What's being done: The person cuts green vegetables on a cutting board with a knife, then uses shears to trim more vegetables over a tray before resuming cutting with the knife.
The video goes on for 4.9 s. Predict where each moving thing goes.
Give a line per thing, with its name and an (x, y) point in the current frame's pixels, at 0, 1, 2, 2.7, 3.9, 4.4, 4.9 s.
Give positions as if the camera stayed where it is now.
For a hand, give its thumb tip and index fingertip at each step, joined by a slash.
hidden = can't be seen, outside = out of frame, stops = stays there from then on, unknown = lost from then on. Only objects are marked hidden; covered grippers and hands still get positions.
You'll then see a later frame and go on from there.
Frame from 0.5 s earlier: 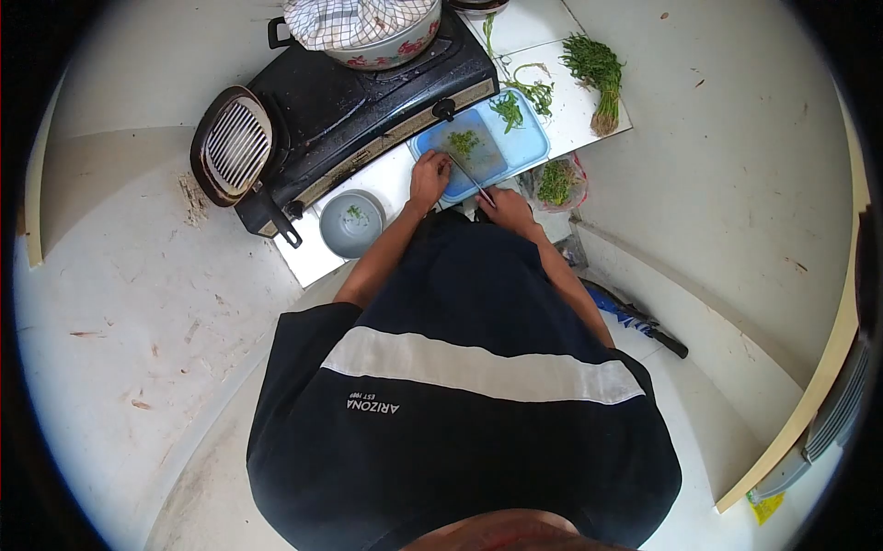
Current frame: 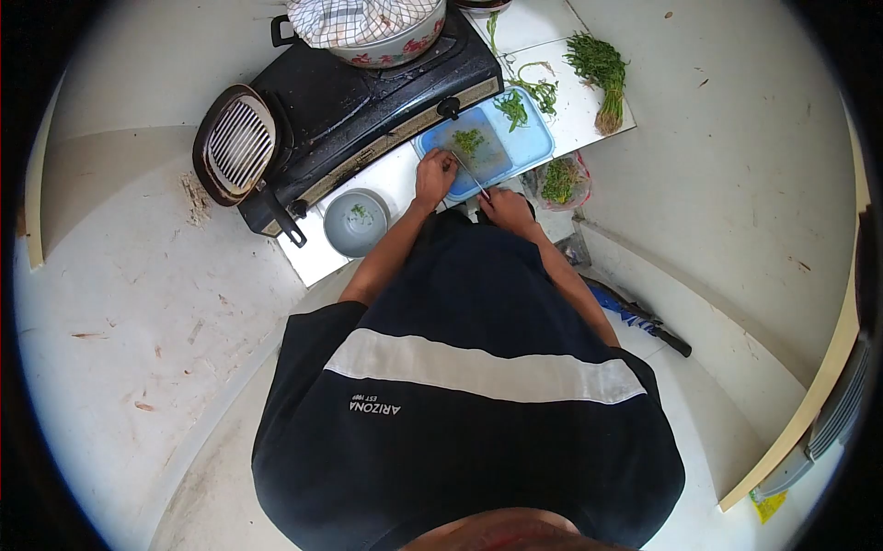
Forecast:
right hand: (481, 198)/(493, 200) (471, 189)/(486, 190) (475, 188)/(489, 191) (470, 188)/(485, 190) (465, 185)/(480, 187) (472, 186)/(488, 190) (466, 185)/(481, 188)

